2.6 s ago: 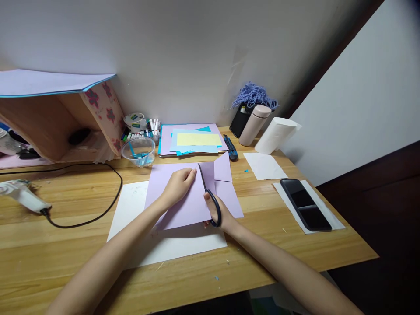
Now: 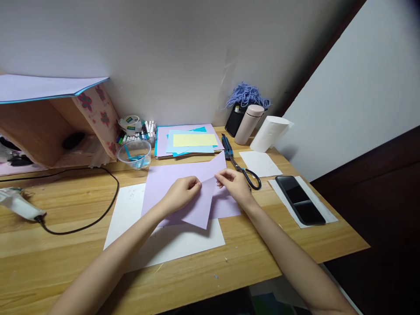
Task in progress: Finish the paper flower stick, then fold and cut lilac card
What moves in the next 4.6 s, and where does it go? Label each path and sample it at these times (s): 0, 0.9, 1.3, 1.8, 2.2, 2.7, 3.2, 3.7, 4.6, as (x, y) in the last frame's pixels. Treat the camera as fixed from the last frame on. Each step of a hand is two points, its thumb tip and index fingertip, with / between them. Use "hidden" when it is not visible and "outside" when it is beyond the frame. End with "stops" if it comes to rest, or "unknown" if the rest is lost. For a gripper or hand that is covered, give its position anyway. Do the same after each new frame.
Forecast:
lilac card triangle: (196, 207) (214, 185) (241, 151) (230, 175) (238, 165) (188, 172) (155, 194) (145, 193) (141, 194)
lilac card triangle: (216, 165) (216, 165) (219, 166) (233, 152) (242, 159) (185, 161) (148, 189) (139, 188) (137, 192)
large lilac card sheet: (187, 191) (187, 191) (187, 191) (187, 191) (187, 191) (187, 191) (187, 191) (169, 203) (197, 150)
small lilac card offcut: hidden hidden hidden hidden hidden (210, 183) (191, 145) (181, 142) hidden
left hand: (201, 183)/(200, 192) (187, 176)/(181, 186) (208, 168)/(202, 164) (217, 155)/(217, 159) (226, 159)/(228, 162) (174, 165)/(174, 168) (141, 188)/(144, 189) (129, 190)/(133, 189) (164, 185)/(171, 184)
right hand: (215, 174)/(216, 179) (231, 169)/(230, 168) (267, 152)/(268, 152) (248, 156)/(244, 157) (258, 153)/(257, 153) (209, 186)/(213, 171) (198, 143)/(201, 145) (190, 174)/(191, 161) (227, 157)/(227, 154)

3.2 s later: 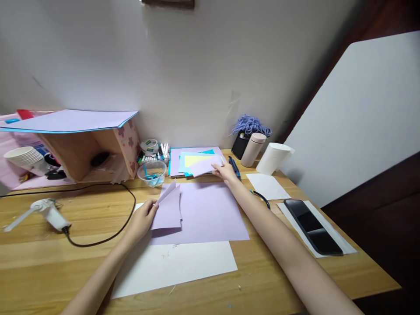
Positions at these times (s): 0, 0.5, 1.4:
lilac card triangle: (170, 211) (160, 210) (159, 210)
lilac card triangle: (166, 205) (157, 204) (157, 207)
large lilac card sheet: (199, 213) (200, 214) (218, 171)
small lilac card offcut: (203, 166) (194, 163) hidden
left hand: (158, 204)/(159, 205) (147, 205)/(149, 205) (181, 202)/(185, 202)
right hand: (209, 165)/(212, 166) (201, 193)/(202, 181) (237, 179)/(236, 176)

